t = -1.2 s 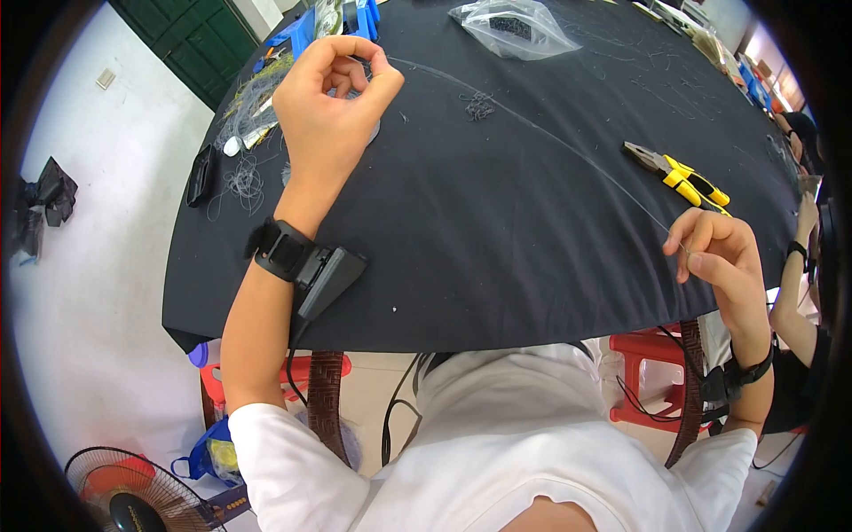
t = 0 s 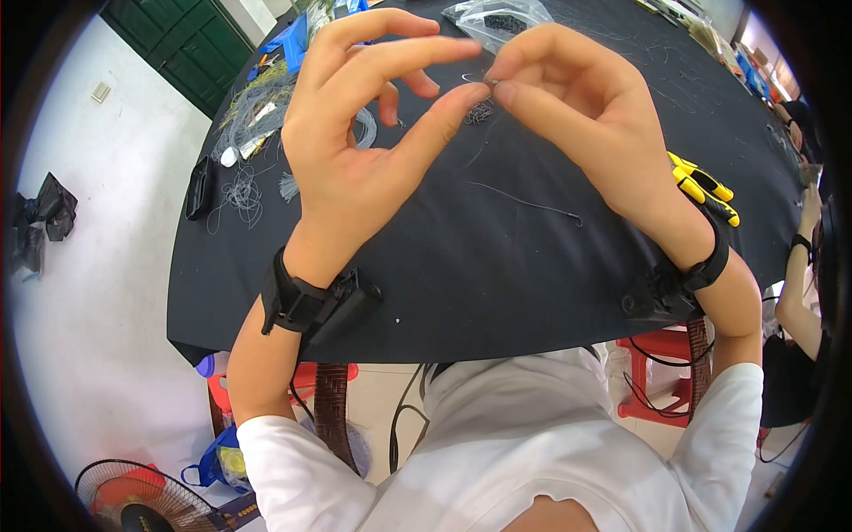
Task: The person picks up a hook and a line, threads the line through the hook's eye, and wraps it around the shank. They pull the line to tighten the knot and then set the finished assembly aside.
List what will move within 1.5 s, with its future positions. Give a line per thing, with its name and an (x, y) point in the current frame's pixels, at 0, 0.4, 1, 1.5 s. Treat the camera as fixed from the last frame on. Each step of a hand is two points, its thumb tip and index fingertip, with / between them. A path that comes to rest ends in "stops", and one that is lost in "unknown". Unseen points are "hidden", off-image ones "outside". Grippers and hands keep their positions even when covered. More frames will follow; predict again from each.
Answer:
thin clear fishing line: (487, 140) (493, 145) (548, 164) (567, 157)
left hand: (460, 90)/(470, 59) (457, 97)/(468, 67) (454, 98)/(469, 72) (436, 96)/(443, 73)
right hand: (509, 94)/(494, 80) (508, 102)/(496, 87) (512, 108)/(502, 89) (545, 115)/(547, 111)

